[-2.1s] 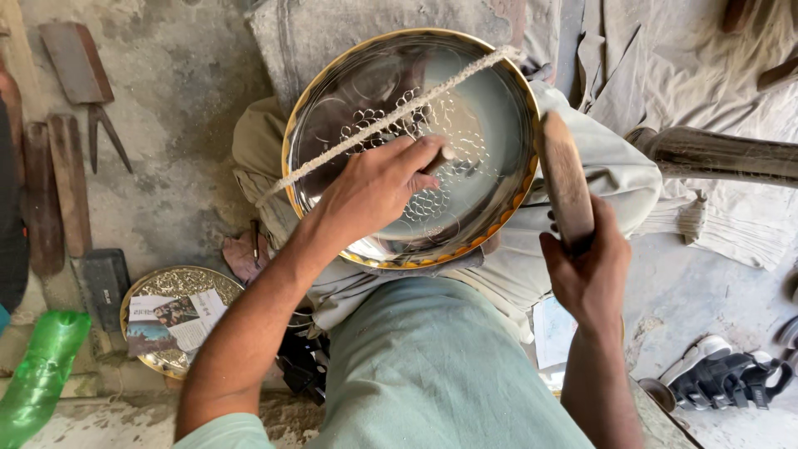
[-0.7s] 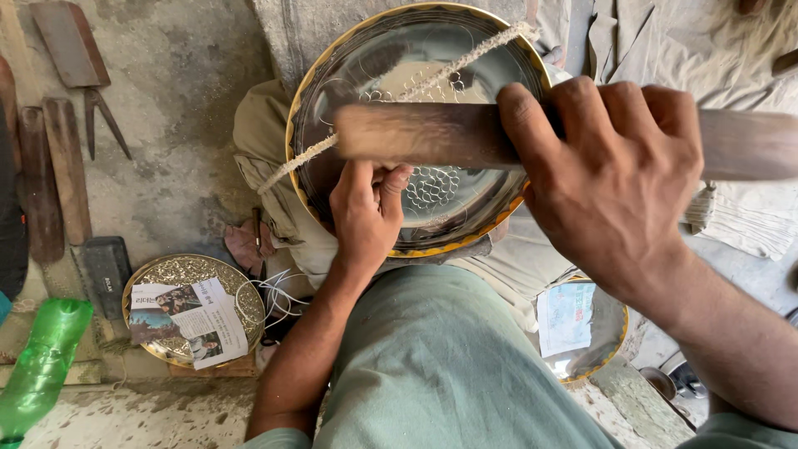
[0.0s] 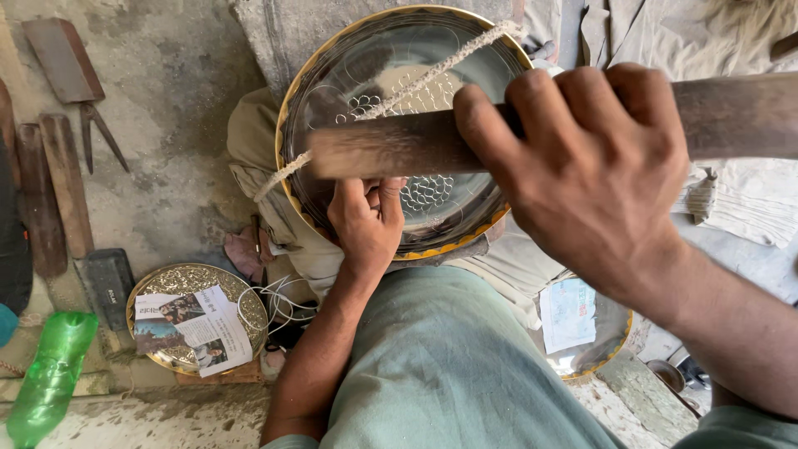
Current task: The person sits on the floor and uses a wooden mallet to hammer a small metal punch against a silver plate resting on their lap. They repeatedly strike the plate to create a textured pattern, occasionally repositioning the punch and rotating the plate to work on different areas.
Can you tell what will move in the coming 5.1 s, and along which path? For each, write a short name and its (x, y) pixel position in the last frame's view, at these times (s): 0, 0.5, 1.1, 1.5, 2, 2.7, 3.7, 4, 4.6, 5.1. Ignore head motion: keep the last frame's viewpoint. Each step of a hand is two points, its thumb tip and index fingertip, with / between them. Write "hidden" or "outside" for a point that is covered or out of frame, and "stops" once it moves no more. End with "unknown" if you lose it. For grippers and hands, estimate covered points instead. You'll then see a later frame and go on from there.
round silver plate with gold rim: (407, 132) (407, 132) (407, 132) (407, 132) (407, 132) (407, 132) (407, 132) (420, 138) (427, 137) (418, 134)
flat wooden mallet: (561, 130) (556, 124) (555, 118) (601, 155) (583, 202) (559, 195) (539, 252) (502, 259) stops
small wooden-handled metal punch: (372, 187) (416, 148) (400, 153) (433, 149) (493, 159) (474, 157) (271, 305) (297, 288) (274, 240) (287, 238)
left hand: (395, 173)/(383, 171) (429, 161)/(420, 140) (426, 160)/(403, 157) (449, 165)/(432, 152) (464, 165)/(490, 150) (472, 179)/(473, 150) (294, 307)/(266, 291) (320, 286)/(286, 261) (288, 229)/(257, 200) (307, 238)/(277, 215)
right hand: (480, 118)/(487, 98) (591, 137)/(578, 85) (593, 136)/(590, 75) (616, 132)/(607, 118) (574, 223)/(602, 199) (601, 224)/(603, 181) (532, 301)/(545, 262) (515, 272)/(530, 241) (573, 192)/(582, 162) (548, 186)/(553, 160)

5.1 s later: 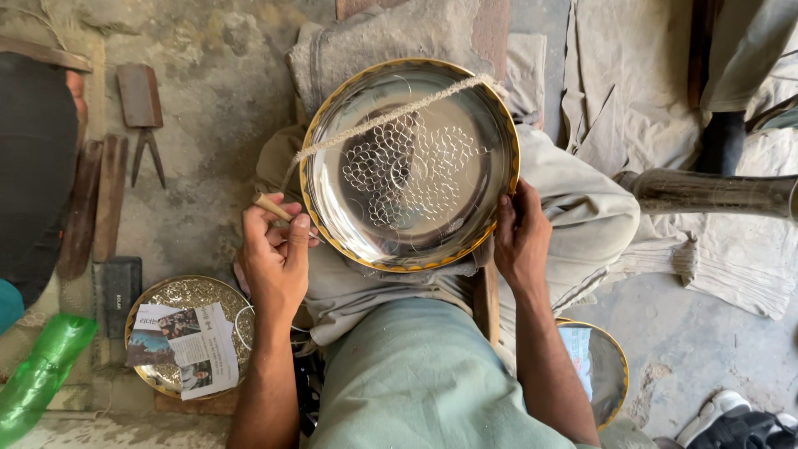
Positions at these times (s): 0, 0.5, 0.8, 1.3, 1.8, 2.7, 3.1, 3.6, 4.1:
round silver plate with gold rim: (410, 165) (408, 161) (408, 160) (407, 161) (399, 153) stops
flat wooden mallet: (487, 293) (487, 293) (487, 293) (487, 293) (521, 289) (504, 147) (527, 178) (523, 174) (544, 191)
small wooden-handled metal punch: (287, 217) (290, 215) (287, 216) (290, 216) (360, 206) (367, 213) (368, 210) (371, 224) (386, 198)
left hand: (303, 218)/(282, 199) (309, 214)/(289, 197) (305, 215)/(283, 198) (307, 217)/(290, 202) (379, 210)/(358, 205) (388, 214)/(374, 215) (391, 208)/(372, 209) (392, 216)/(370, 209) (402, 204)/(384, 201)
right hand: (507, 197)/(512, 177) (496, 197)/(506, 193) (494, 198)/(503, 192) (498, 244)/(506, 231) (495, 270)/(514, 235) (499, 147)/(499, 121) (492, 164)/(491, 119) (425, 139)/(400, 117) (475, 150)/(452, 132)

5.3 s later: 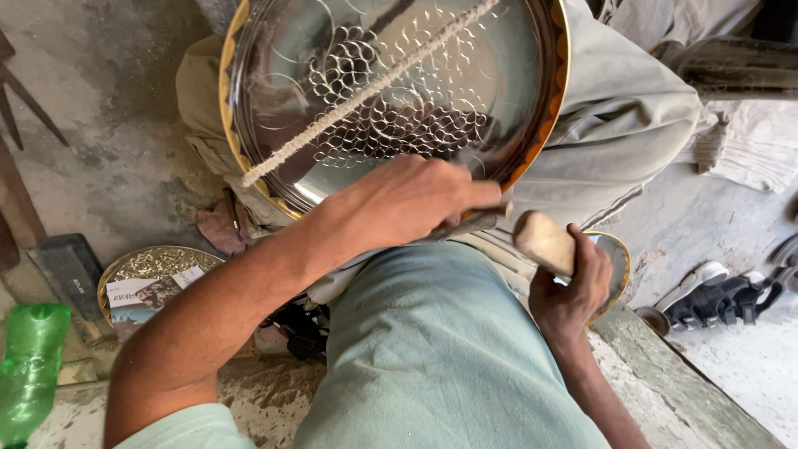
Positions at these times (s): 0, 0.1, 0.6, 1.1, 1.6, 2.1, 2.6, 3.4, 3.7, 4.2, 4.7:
flat wooden mallet: (555, 249) (589, 231) (675, 186) (595, 157) (575, 148) (578, 143) (634, 129) (609, 252) (607, 235) (600, 204) (602, 175)
small wooden-handled metal punch: (480, 211) (472, 162) (468, 169) (428, 167) (379, 185) (391, 214) (419, 167) (503, 209) (495, 184) (489, 182) (458, 164)
left hand: (463, 207)/(493, 202) (460, 168)/(478, 147) (454, 190)/(472, 154) (434, 180)/(438, 142) (403, 187)/(376, 178) (409, 190)/(392, 188) (440, 174)/(420, 151) (475, 202)/(507, 195) (475, 201)/(492, 173) (464, 183)/(489, 174) (443, 180)/(457, 156)
right hand: (554, 255)/(579, 232) (563, 242)/(598, 221) (596, 213)/(639, 176) (607, 150)/(596, 109) (505, 125)/(493, 82) (562, 101)/(526, 54) (614, 127)/(592, 80) (570, 256)/(596, 231) (572, 253)/(615, 226) (581, 220)/(616, 198) (617, 204)/(623, 148)

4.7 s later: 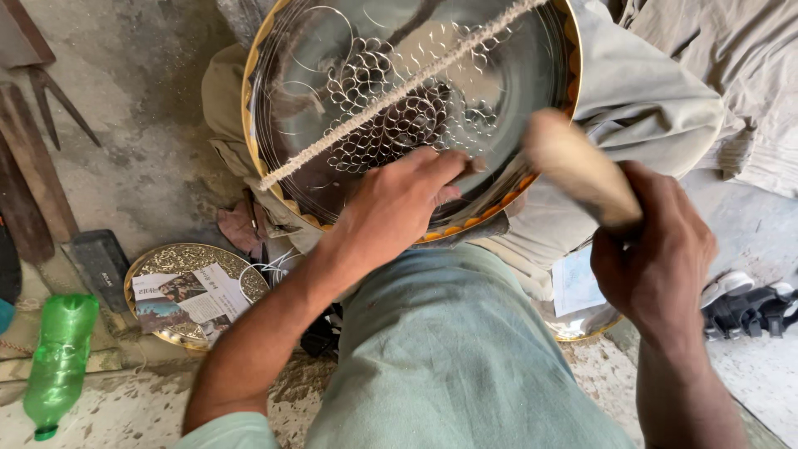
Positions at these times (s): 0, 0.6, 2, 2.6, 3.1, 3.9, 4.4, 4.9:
round silver plate with gold rim: (411, 90) (404, 87) (430, 52) (430, 52) (430, 52) (430, 52) (430, 52) (421, 54)
flat wooden mallet: (598, 185) (565, 154) (534, 209) (518, 193) (567, 183) (532, 98) (706, 36) (607, 112)
small wooden-handled metal punch: (464, 172) hidden (183, 138) (247, 152) (337, 172) (389, 191) (282, 189) (231, 150)
left hand: (450, 186)/(464, 164) (133, 107)/(146, 119) (196, 139)/(191, 127) (282, 148)/(266, 148) (366, 178)/(344, 170) (415, 171)/(391, 173) (292, 170)/(261, 165) outside
right hand: (615, 211)/(620, 159) (536, 153)/(554, 133) outside (492, 192)/(533, 144) (555, 190)/(575, 173) (562, 106)/(553, 8) (623, 111)/(662, 82) (545, 106)/(546, 83)

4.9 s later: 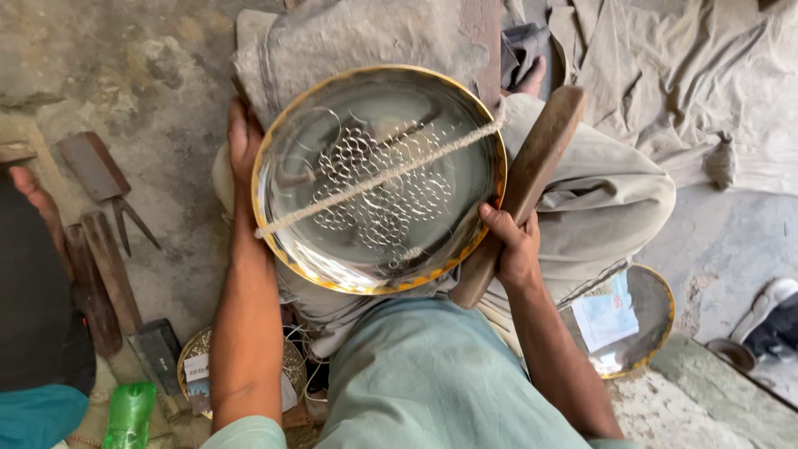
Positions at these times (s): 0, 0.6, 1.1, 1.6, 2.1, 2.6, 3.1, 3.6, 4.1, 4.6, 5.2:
round silver plate with gold rim: (380, 180) (383, 164) stops
flat wooden mallet: (521, 197) (602, 189) (526, 182) (554, 214) (585, 237) (486, 184) (494, 189) (565, 227) (526, 248) (501, 186) (501, 251)
small wooden-handled metal punch: (256, 271) (214, 246) (373, 226) (398, 218) (439, 230) (373, 221) (366, 244) (426, 221) (425, 226) (362, 225) (329, 241)
left hand: (249, 64)/(258, 39) (230, 238)/(228, 230) (393, 234)/(371, 224) (410, 232)/(399, 207) (409, 230)/(443, 214) (393, 235)/(375, 225) (389, 239)/(367, 236) (404, 231)/(430, 209) (403, 236)/(437, 213) (385, 237)/(364, 229) (366, 244)/(341, 238)
right hand: (482, 195)/(485, 175) (540, 218)/(559, 207) (547, 196)/(547, 156) (555, 201)/(545, 182) (554, 268)/(568, 236) (515, 187)/(511, 175) (445, 177)/(457, 171) (553, 264)/(572, 226) (535, 268)/(546, 231) (486, 189)/(485, 165) (516, 249)/(489, 209)

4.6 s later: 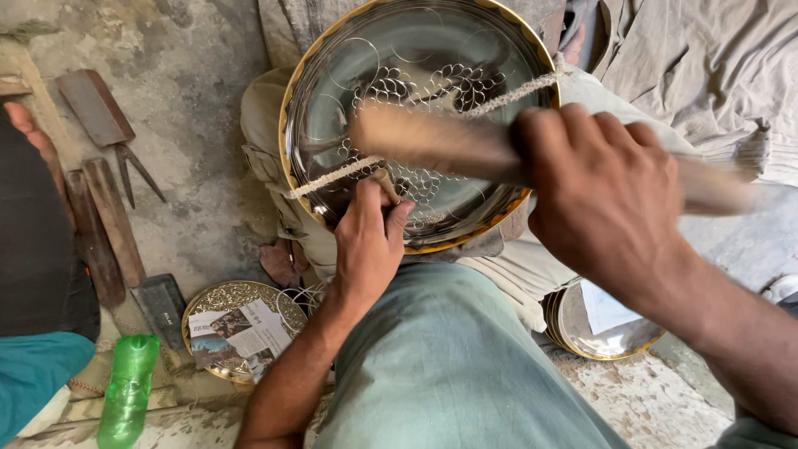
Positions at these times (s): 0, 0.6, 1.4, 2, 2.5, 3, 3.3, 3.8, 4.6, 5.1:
flat wooden mallet: (549, 157) (543, 226) (519, 262) (519, 262) (519, 262) (519, 262) (552, 250) (620, 161) (539, 273) (596, 219)
small wooden-handled metal punch: (389, 190) (353, 205) (281, 252) (299, 263) (321, 258) (391, 192) (408, 176) (418, 174) (477, 230) (459, 180)
left hand: (412, 204)/(391, 194) (391, 211)/(365, 203) (318, 252)/(280, 240) (336, 263)/(297, 250) (357, 260)/(324, 244) (406, 206)/(393, 179) (429, 186)/(411, 168) (437, 190)/(422, 164) (455, 220)/(487, 219) (443, 198)/(462, 169)
right hand: (534, 159)/(537, 133) (563, 224)/(543, 179) (528, 176)/(633, 140) outside outside (508, 243)/(555, 207) (539, 253)/(553, 220) (591, 196)/(618, 147) (528, 281)/(556, 257) (577, 250)/(607, 217)

